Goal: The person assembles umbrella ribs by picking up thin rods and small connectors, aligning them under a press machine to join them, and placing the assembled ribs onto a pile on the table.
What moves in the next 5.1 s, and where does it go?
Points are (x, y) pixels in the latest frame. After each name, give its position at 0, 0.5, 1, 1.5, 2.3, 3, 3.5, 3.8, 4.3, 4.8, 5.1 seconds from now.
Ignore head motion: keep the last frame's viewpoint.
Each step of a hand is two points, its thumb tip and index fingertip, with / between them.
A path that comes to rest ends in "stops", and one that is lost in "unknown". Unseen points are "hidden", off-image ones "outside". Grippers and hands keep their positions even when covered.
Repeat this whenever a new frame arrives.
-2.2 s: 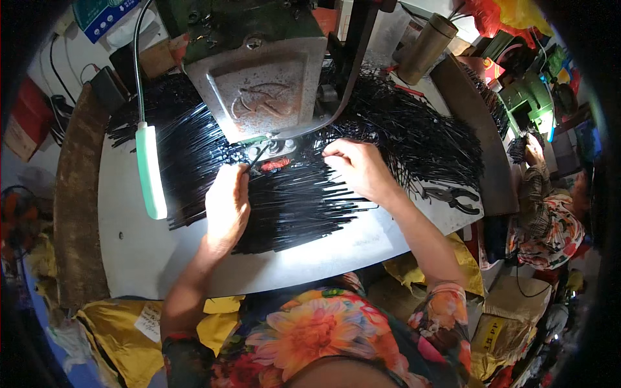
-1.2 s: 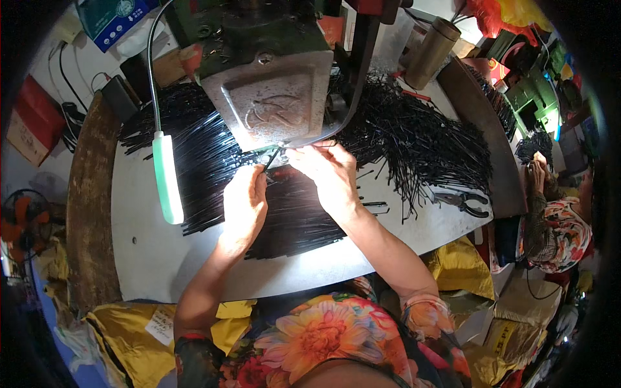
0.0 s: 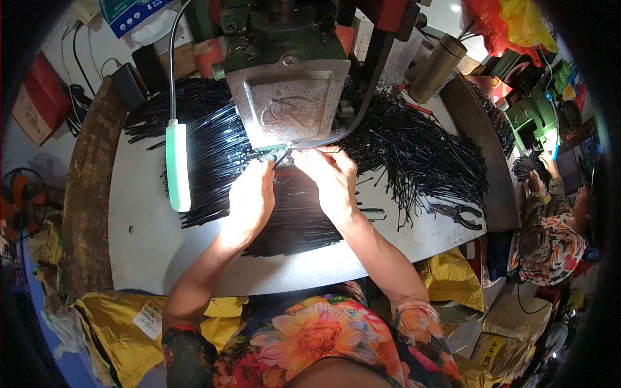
black umbrella rib: (277, 163) (275, 161) (278, 160) (308, 183) (307, 203) (309, 183) (309, 183) (308, 183) (306, 182) (273, 193) (285, 184)
short thin black wire: (321, 150) (322, 150) (321, 150) (334, 165) (332, 189) hidden hidden hidden hidden hidden hidden
left hand: (272, 172)/(273, 163) (268, 172)/(270, 164) (268, 178)/(268, 167) (291, 176)/(295, 179) (259, 197)/(252, 185) (263, 170)/(264, 154) (265, 171)/(268, 159) (268, 170)/(271, 160) (261, 172)/(265, 156) (274, 201)/(272, 213) (278, 198)/(270, 203)
right hand: (310, 154)/(310, 148) (312, 152)/(314, 146) (310, 154)/(311, 148) (326, 167)/(324, 166) (314, 184)/(310, 193) (300, 156)/(301, 177) (297, 156)/(300, 177) (297, 156)/(306, 179) (295, 159)/(297, 177) (280, 169)/(281, 176) (305, 161)/(298, 165)

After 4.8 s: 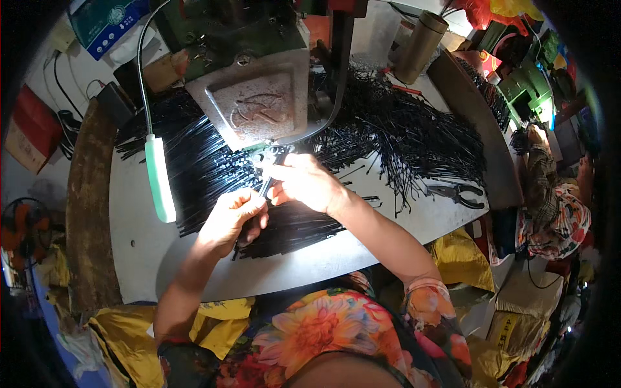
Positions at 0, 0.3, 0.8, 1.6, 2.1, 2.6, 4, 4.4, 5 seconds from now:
black umbrella rib: (263, 192) (275, 182) (278, 159) (279, 147) (279, 147) (277, 147) (277, 146) (270, 148) (277, 201)
left hand: (265, 201)/(264, 213) (270, 197)/(262, 202) (279, 186)/(281, 186) (251, 154)/(261, 156) (247, 152)/(258, 153) (250, 154)/(260, 156) (249, 154)/(259, 155) (244, 155)/(251, 153) (253, 167)/(258, 170)
right hand: (268, 168)/(270, 174) (292, 157)/(287, 161) (318, 135)/(311, 135) (316, 131)/(311, 137) (315, 131)/(312, 139) (315, 134)/(307, 137) (312, 131)/(307, 139) (321, 148)/(324, 148) (426, 170)/(420, 160)

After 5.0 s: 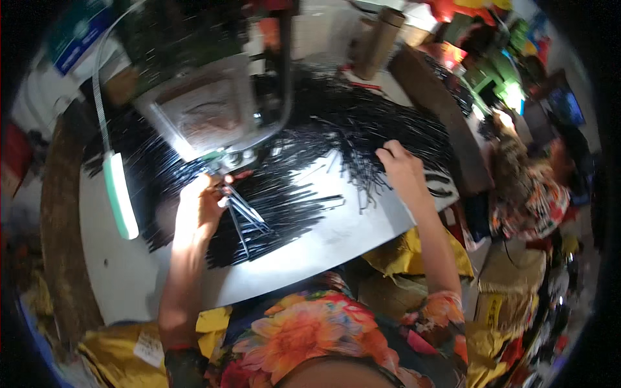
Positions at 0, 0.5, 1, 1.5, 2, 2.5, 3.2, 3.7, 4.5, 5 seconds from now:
black umbrella rib: (238, 209) (225, 221) (210, 224) (215, 228) (217, 221) (218, 221) (218, 220) (219, 221) (226, 217) (204, 226)
long thin black rod: hidden hidden hidden (354, 166) (279, 200) (285, 196) (284, 196) (279, 200) (253, 212) (218, 227)
left hand: (211, 177)/(217, 179) (216, 182)/(220, 182) (206, 188)/(210, 190) (214, 194)/(215, 196) (220, 183)/(223, 191) (223, 184)/(229, 186) (224, 180)/(228, 185) (226, 183)/(228, 186) (230, 179)/(232, 184) (204, 187)/(205, 193)
right hand: (387, 164)/(381, 154) (369, 166)/(361, 156) (387, 162)/(385, 152) (351, 168)/(343, 156) (245, 163)/(242, 164) (244, 159)/(248, 172) (243, 160)/(248, 171) (243, 164)/(245, 174) (236, 164)/(238, 176) (307, 150)/(307, 148)

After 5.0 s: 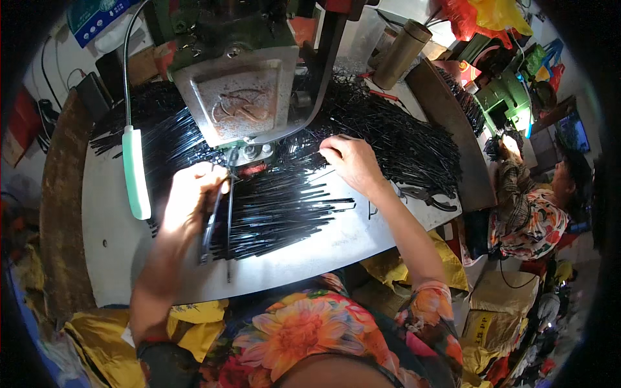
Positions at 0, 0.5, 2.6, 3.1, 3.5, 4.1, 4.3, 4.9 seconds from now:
black umbrella rib: (215, 213) (101, 262) stops
black umbrella rib: hidden hidden (238, 161) (239, 158) (255, 160) (315, 194) (297, 196) (279, 178)
short thin black wire: hidden hidden (286, 142) (285, 141) (285, 146) (328, 172) (285, 163) hidden
left hand: (221, 174)/(222, 180) (206, 211)/(202, 201) (232, 171)/(235, 159) (234, 173)/(235, 157) (252, 171)/(251, 168) (229, 211)/(228, 206) (207, 204)/(211, 194) (229, 173)/(233, 158)
right hand: (326, 150)/(326, 147) (329, 179)/(330, 176) (280, 142)/(279, 139) (275, 144)/(275, 139) (278, 147)/(277, 149) (307, 178)/(308, 186) (286, 167)/(291, 180) (263, 151)/(269, 166)

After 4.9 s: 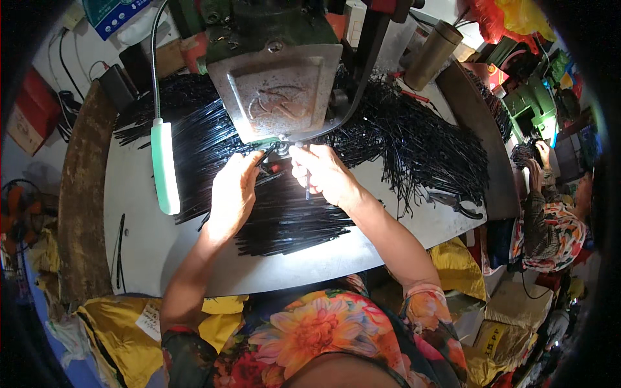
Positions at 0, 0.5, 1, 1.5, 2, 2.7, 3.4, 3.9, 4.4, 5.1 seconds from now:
black umbrella rib: (308, 178) (304, 176) (266, 195) (278, 143) (280, 141) (279, 142) (272, 144) (261, 200) (254, 208) (259, 210)
long thin black rod: hidden hidden hidden hidden hidden hidden hidden hidden (469, 140) (328, 195)
left hand: (256, 170)/(261, 155) (253, 172)/(261, 153) (270, 200)/(268, 205) (256, 151)/(269, 160) (250, 146)/(261, 149) (253, 150)/(265, 154) (247, 148)/(256, 151) (259, 159)/(262, 162) (252, 166)/(253, 167) (270, 174)/(268, 175)
right hand: (292, 149)/(298, 164) (289, 150)/(295, 165) (277, 163)/(275, 171) (319, 131)/(309, 136) (317, 138)/(307, 139) (316, 140)/(306, 140) (331, 159)/(329, 161) (392, 172)/(388, 168) (483, 125)/(486, 125) (294, 157)/(291, 162)

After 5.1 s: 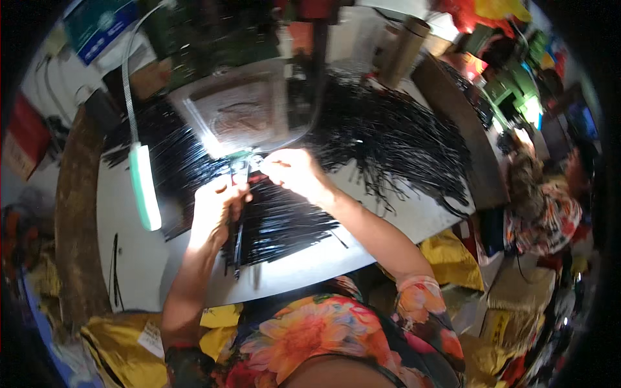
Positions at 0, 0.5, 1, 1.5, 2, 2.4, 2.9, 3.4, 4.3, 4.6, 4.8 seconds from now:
black umbrella rib: (239, 221) (231, 220) (231, 218) (232, 217) (225, 221) (238, 215) (238, 215) (238, 217) (116, 275) stops
long thin black rod: (304, 201) (302, 198) (303, 197) (302, 198) (295, 211) (277, 210) (274, 212) (259, 216) hidden hidden hidden
left hand: (246, 186)/(245, 187) (246, 184)/(249, 182) (250, 183)/(251, 181) (250, 182)/(252, 179) (242, 190)/(244, 191) (251, 183)/(252, 185) (249, 178)/(251, 181) (246, 176)/(249, 181) (227, 214)/(228, 212) (272, 201)/(272, 192) (272, 201)/(271, 195)
right hand: (267, 168)/(266, 173) (267, 162)/(273, 174) (268, 162)/(273, 176) (266, 163)/(276, 176) (266, 171)/(264, 175) (258, 165)/(259, 172) (256, 164)/(258, 173) (280, 157)/(279, 162) (332, 163)/(330, 158) (342, 163)/(340, 160) (340, 164)/(341, 164)

